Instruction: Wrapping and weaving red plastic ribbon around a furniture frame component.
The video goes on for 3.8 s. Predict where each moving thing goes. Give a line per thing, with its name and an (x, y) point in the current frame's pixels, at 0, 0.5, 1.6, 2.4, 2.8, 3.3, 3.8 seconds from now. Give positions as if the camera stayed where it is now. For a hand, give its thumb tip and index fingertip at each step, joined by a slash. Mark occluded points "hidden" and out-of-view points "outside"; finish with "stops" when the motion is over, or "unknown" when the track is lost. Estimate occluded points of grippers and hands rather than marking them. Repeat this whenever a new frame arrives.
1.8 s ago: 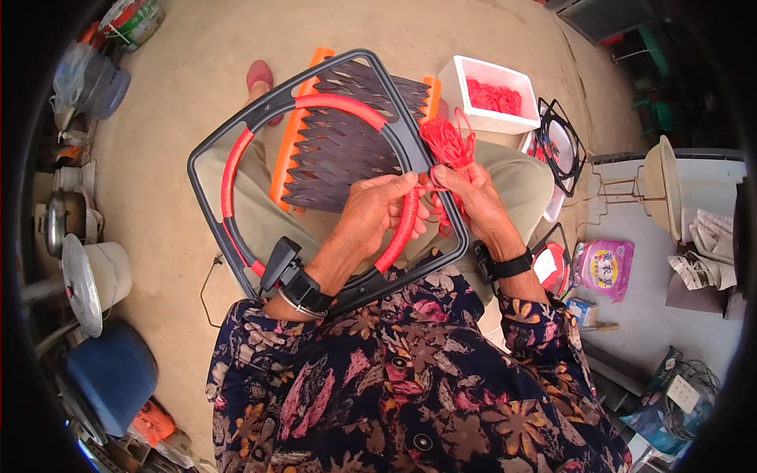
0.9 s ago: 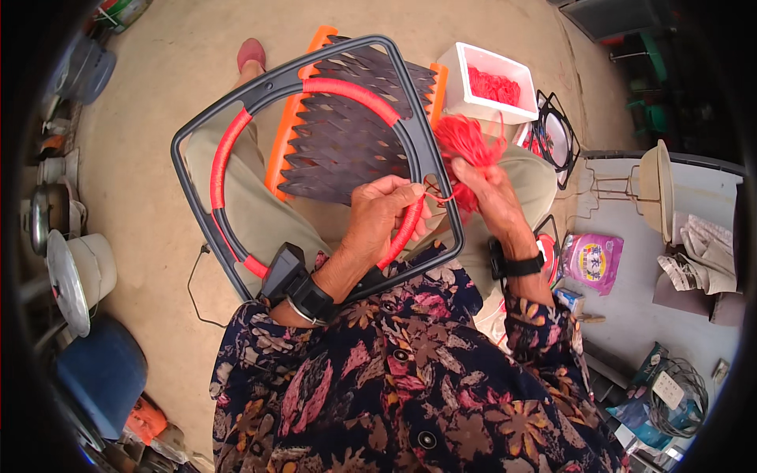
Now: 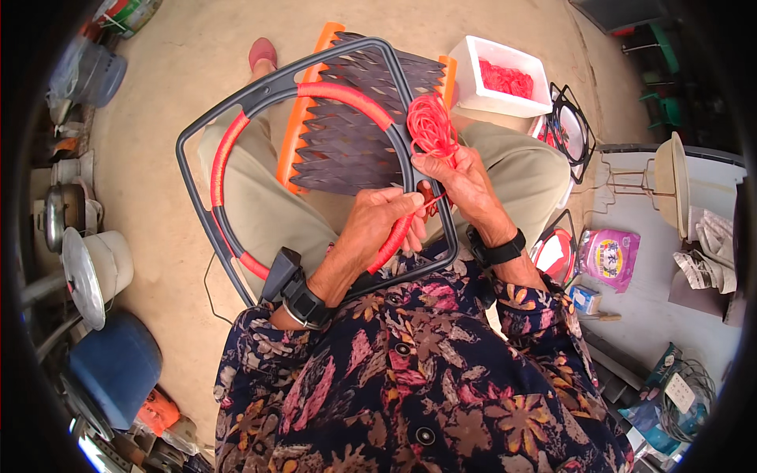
bundle of red plastic ribbon: (433, 134) (431, 149) (465, 173) (455, 174) (455, 167) (445, 160) (476, 207)
left hand: (418, 194)/(419, 213) (413, 217)/(413, 235) (403, 197)/(416, 214) (394, 186)/(410, 198) (395, 189)/(405, 197) (381, 197)/(390, 194) (382, 197)/(391, 199)
right hand: (417, 160)/(412, 158) (417, 177)/(415, 179) (457, 193)/(458, 190) (444, 194)/(442, 198) (443, 182)/(443, 183) (438, 189)/(431, 186) (467, 225)/(467, 224)

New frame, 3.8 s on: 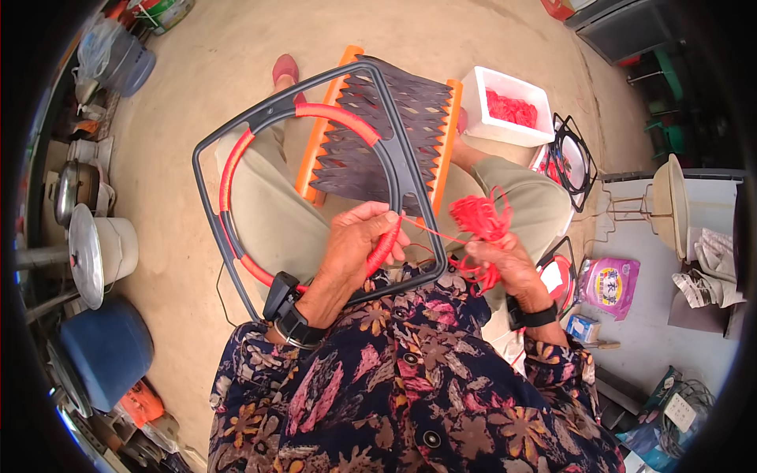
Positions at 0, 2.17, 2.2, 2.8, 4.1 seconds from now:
black square frame with red-wrapped ring: (313, 199) (289, 173) (291, 171) (298, 176) (301, 181)
bundle of red plastic ribbon: (481, 227) (432, 189) (434, 189) (466, 143) (542, 157)
left hand: (391, 212)/(400, 216) (394, 172)/(401, 182) (395, 172)/(402, 182) (389, 174)/(397, 182) (395, 177)/(403, 181)
right hand: (472, 244)/(472, 244) (408, 201)/(410, 198) (408, 201)/(410, 200) (459, 152)/(465, 150) (527, 168)/(523, 160)

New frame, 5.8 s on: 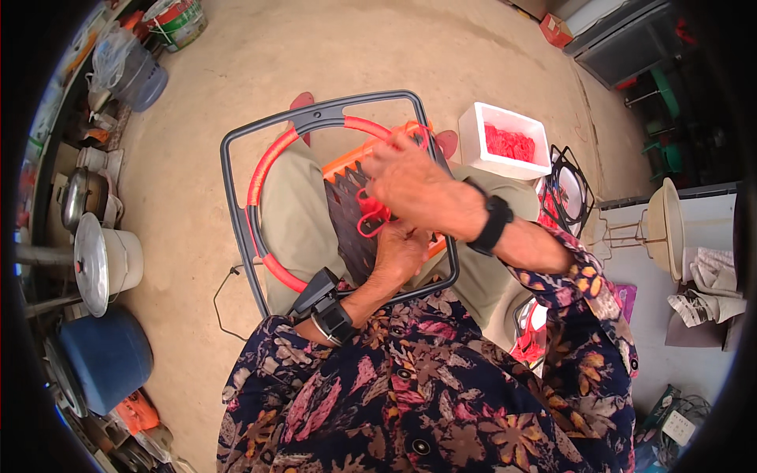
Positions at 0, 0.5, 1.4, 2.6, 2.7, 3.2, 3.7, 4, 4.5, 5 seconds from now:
black square frame with red-wrapped ring: (337, 206) (317, 202) (306, 213) (316, 205) (302, 204) (307, 209) (319, 205) (328, 213) (321, 210) (269, 208)
bundle of red plastic ribbon: (381, 195) (395, 177) (582, 223) (384, 194) (395, 195) (450, 196) (624, 230) (492, 147) (367, 186) (341, 177)
left hand: (430, 227)/(434, 239) (401, 198)/(403, 213) (387, 198)/(390, 208) (401, 201)/(406, 208) (379, 183)/(384, 192) (380, 185)/(381, 194) (401, 203)/(406, 208) (417, 221)/(420, 233) (417, 214)/(421, 226) (353, 177)/(355, 183)
right hand: (398, 190)/(376, 180) (425, 229)/(426, 226) (579, 217)/(568, 196) (420, 179)/(424, 190) (409, 216)/(415, 217) (472, 214)/(471, 184) (631, 232)/(624, 224) (504, 179)/(504, 151) (436, 204)/(430, 191) (379, 201)/(374, 197)

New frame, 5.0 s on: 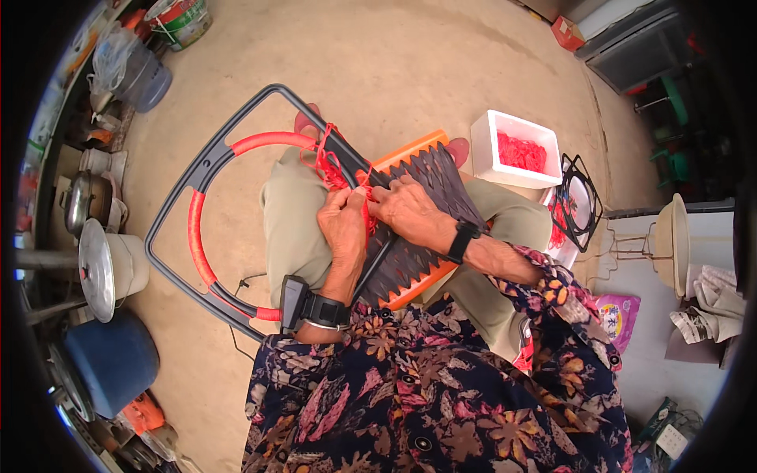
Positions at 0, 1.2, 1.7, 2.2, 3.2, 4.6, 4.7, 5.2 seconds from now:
black square frame with red-wrapped ring: (278, 219) (336, 225) (334, 227) (324, 228) (312, 233) (330, 237) (339, 238) (370, 240)
bundle of red plastic ribbon: (349, 189) (585, 232) (368, 205) (379, 223) (568, 253) (576, 210) (581, 215) (571, 260)
left hand: (361, 190)/(362, 195) (405, 222)/(421, 227) (428, 233)/(430, 250) (428, 221)/(425, 237) (389, 200)/(390, 208) (389, 214)/(391, 227) (391, 222)/(390, 236) (408, 243)/(407, 256)
right hand: (385, 213)/(380, 208) (617, 192)/(593, 189) (377, 216)/(355, 202) (451, 249)/(450, 247) (563, 243)/(554, 207) (591, 204)/(581, 186) (595, 216)/(585, 193) (580, 255)/(573, 244)

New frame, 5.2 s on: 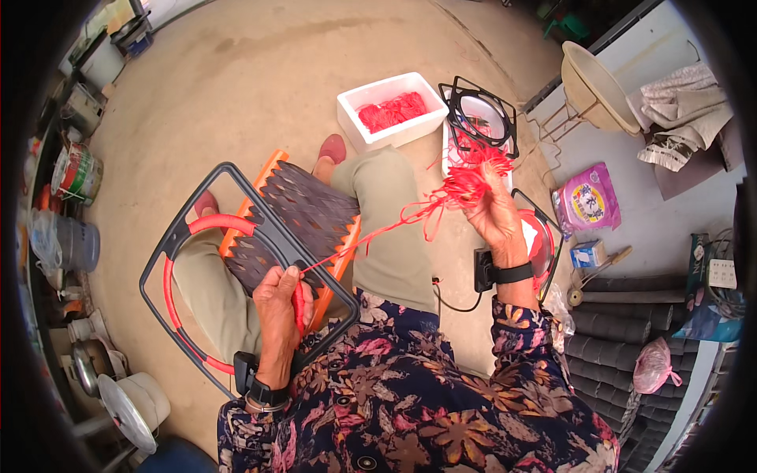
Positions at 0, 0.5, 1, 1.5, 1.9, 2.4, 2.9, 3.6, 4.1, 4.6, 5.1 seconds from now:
bundle of red plastic ribbon: (473, 180) (480, 201) (495, 226) (502, 226) (485, 232) (476, 246) (475, 243) (462, 243) (448, 245) (445, 247) (441, 251)
left hand: (291, 267)/(299, 279) (315, 271)/(315, 283) (361, 240)/(365, 233) (451, 249)/(450, 249) (437, 233)/(436, 237) (410, 208)/(408, 215) (361, 109)/(371, 103) (425, 246)/(425, 244) (411, 248)/(409, 243) (396, 240)/(402, 247) (405, 256)/(406, 253)
right hand: (485, 168)/(472, 161) (493, 195)/(476, 184) (507, 217)/(497, 189) (506, 213)/(502, 206) (462, 240)/(464, 231) (452, 258)/(457, 245) (460, 249)/(465, 242) (444, 245)/(446, 232) (427, 249)/(426, 235) (421, 251)/(427, 235) (417, 251)/(417, 242)

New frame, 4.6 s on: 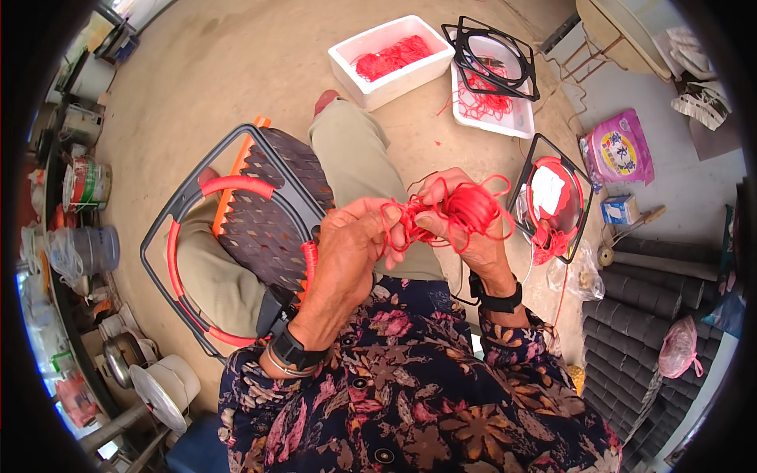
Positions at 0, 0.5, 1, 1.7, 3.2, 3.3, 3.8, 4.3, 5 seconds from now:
bundle of red plastic ribbon: (452, 213) (448, 217) (429, 220) (411, 222) (403, 229) (400, 231) (403, 231) (405, 228) (391, 232)
left hand: (392, 206)/(400, 214) (404, 225)/(406, 221) (398, 228)/(401, 228) (378, 231)/(373, 228) (370, 240)/(372, 235) (364, 242)/(368, 235) (359, 239)/(356, 235) (376, 243)/(371, 236) (355, 238)/(354, 242)
right hand: (422, 218)/(430, 197) (419, 217)/(419, 206) (412, 227)/(413, 215) (392, 226)/(396, 219) (385, 223)/(384, 223) (381, 228)/(385, 229) (391, 219)/(387, 220) (386, 231)/(386, 224) (382, 229)/(378, 227)

